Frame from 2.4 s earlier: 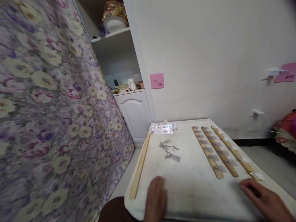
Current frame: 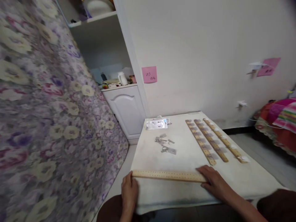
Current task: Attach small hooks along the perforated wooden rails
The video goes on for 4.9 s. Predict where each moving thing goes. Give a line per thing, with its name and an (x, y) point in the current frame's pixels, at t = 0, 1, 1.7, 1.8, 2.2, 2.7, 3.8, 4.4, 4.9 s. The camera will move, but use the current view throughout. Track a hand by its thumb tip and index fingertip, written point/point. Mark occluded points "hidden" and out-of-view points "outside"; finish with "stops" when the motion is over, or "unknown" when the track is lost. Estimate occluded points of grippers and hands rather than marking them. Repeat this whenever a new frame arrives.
light perforated wooden rail: (169, 176) (174, 173) (178, 177) (177, 176) (172, 174) (178, 176) stops
small hook with clear pad: (171, 150) (171, 150) (171, 150) (171, 150) (171, 150) (174, 153) (165, 189) (166, 190) (164, 184)
left hand: (134, 179)/(132, 172) (134, 180)/(135, 176) (132, 185)/(134, 179) (132, 184)/(134, 179) (132, 183)/(133, 177) (133, 183)/(133, 177) (160, 182)/(160, 190) (162, 185)/(165, 187) (164, 191)/(163, 191)
right hand: (205, 183)/(196, 171) (218, 174)/(215, 166) (219, 178)/(218, 172) (218, 178)/(217, 172) (200, 162)/(198, 159) (179, 153)/(178, 154) (176, 189)/(171, 192) (166, 190)/(169, 189) (166, 183)/(167, 177)

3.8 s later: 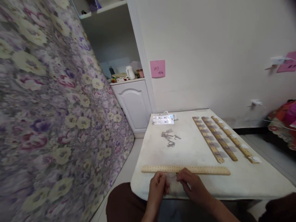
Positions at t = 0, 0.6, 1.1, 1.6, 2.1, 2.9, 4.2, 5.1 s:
small hook with clear pad: (172, 179) (172, 181) (170, 175) (160, 175) (146, 169) stops
left hand: (167, 173)/(166, 180) (169, 176)/(171, 177) (170, 181)/(169, 182) (158, 180)/(158, 180) (142, 177)/(141, 175) (144, 175)/(143, 172) stops
right hand: (182, 180)/(178, 183) (173, 181)/(175, 180) (172, 174)/(173, 169) (163, 170)/(161, 167) (149, 164)/(147, 162) (150, 165)/(148, 163) (146, 169)/(146, 163) (146, 169)/(146, 163)

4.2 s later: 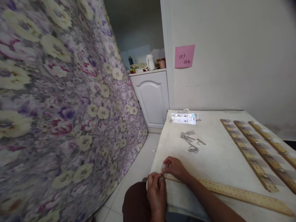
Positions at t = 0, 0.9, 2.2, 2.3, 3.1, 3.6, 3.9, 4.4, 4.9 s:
small hook with clear pad: (193, 149) (193, 149) (193, 147) (193, 147) (202, 164) (192, 182) (193, 187) (186, 183) (178, 173)
left hand: (163, 178)/(163, 175) (163, 178)/(163, 175) (159, 179)/(156, 171) (159, 180)/(157, 172) (173, 189)/(172, 180) (197, 186)/(187, 171) (190, 184)/(189, 179) (187, 190)/(181, 180) (176, 192)/(177, 187)
right hand: (165, 171)/(164, 165) (164, 172)/(164, 165) (202, 150)/(198, 149) (202, 151)/(196, 148) (203, 164)/(201, 164) (199, 180)/(194, 184) (197, 181)/(193, 181) (191, 179)/(186, 174) (179, 171)/(174, 167)

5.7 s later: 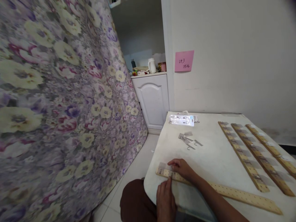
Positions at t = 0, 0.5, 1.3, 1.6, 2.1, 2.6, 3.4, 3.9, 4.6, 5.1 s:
small hook with clear pad: (189, 144) (189, 144) (189, 144) (189, 144) (189, 144) (189, 144) (192, 146) (201, 169) (195, 186) (187, 175)
left hand: (169, 193)/(171, 178) (169, 193)/(172, 177) (169, 193)/(172, 178) (169, 194)/(172, 178) (169, 194)/(172, 179) (168, 192)/(171, 179) (173, 194)/(176, 188) (195, 191)/(191, 179) (195, 191)/(189, 180) (188, 197)/(190, 189)
right hand: (173, 168)/(168, 165) (173, 168)/(168, 165) (174, 167)/(169, 165) (173, 169)/(169, 166) (172, 171)/(168, 166) (173, 166)/(170, 162) (197, 148)/(195, 149) (201, 164)/(201, 166) (195, 177)/(196, 179) (186, 170)/(187, 173)

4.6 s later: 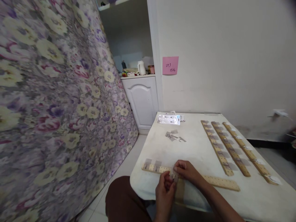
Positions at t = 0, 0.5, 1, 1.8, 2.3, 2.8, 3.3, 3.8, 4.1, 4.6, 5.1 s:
small hook with clear pad: (174, 176) (169, 168) stops
left hand: (174, 182)/(170, 173) (168, 187)/(170, 181) (166, 187)/(169, 177) (165, 188)/(167, 174) stops
right hand: (175, 169)/(176, 171) (169, 164)/(170, 167) (168, 163)/(169, 167) (168, 164)/(169, 167) (168, 164)/(169, 167) (168, 165)/(169, 167) (167, 167)/(169, 167) (169, 166)/(167, 163) (171, 167)/(166, 166) (169, 168)/(167, 166) (168, 168)/(166, 165)

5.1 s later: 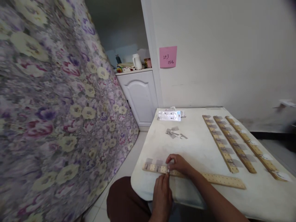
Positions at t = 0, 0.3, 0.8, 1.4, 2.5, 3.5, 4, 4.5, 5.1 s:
small hook with clear pad: (183, 136) (183, 136) (183, 136) (183, 136) (183, 136) (184, 133) (184, 133) (190, 145) (190, 182)
right hand: (170, 168)/(167, 164) (169, 166)/(168, 165) (171, 166)/(170, 166) (169, 167)/(170, 166) (170, 164)/(170, 164) (188, 136)/(188, 137) (188, 135)/(188, 134) (192, 141)/(190, 142) (189, 173)/(186, 172)

